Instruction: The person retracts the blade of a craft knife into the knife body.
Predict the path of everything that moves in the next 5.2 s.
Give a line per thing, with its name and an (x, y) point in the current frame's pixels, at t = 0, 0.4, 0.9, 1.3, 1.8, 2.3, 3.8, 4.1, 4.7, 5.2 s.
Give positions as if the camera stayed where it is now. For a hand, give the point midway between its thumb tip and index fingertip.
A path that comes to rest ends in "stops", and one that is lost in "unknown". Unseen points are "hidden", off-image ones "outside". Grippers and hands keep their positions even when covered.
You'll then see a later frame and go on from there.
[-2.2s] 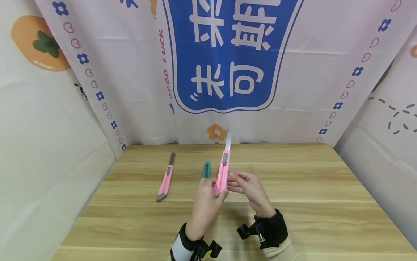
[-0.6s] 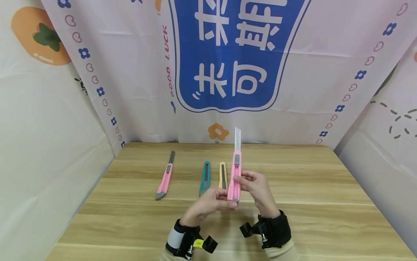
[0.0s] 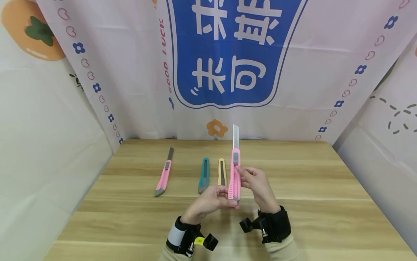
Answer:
large pink craft knife: (235, 175) (241, 182) (242, 186) (241, 186) (241, 185) (241, 185) (239, 183) (239, 184) (238, 181) (236, 181)
left hand: (231, 201) (236, 208) (236, 213) (236, 214) (234, 212) (234, 214) (234, 210) (234, 211) (233, 208) (233, 207)

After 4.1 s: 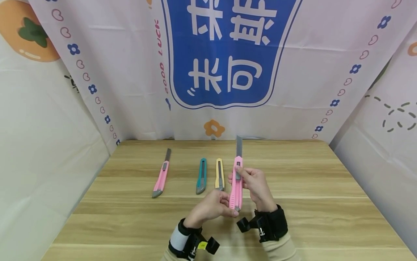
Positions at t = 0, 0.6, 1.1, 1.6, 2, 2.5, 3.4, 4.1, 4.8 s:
left hand: (232, 211) (231, 208) (231, 207) (231, 209) (230, 207) (229, 206) stops

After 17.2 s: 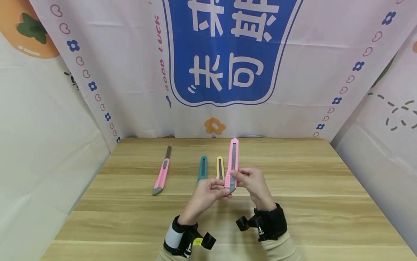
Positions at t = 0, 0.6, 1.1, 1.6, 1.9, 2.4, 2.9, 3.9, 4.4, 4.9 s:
large pink craft knife: (233, 166) (234, 163) (230, 165) (227, 164) (214, 160) (191, 161) (184, 166) (183, 172) stops
left hand: (223, 187) (224, 181) (223, 179) (218, 177) (207, 173) (184, 174) (179, 177) (178, 181) stops

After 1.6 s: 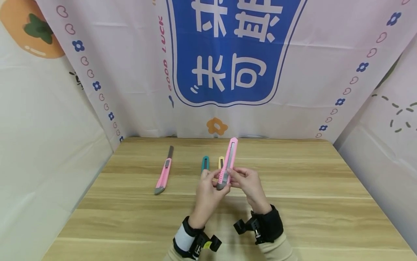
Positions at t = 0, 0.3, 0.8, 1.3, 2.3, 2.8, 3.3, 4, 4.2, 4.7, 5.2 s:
large pink craft knife: (229, 164) (216, 160) (193, 161) (186, 166) (185, 171) stops
left hand: (220, 177) (209, 173) (186, 173) (181, 177) (180, 180) (180, 181) (179, 183) (159, 180) stops

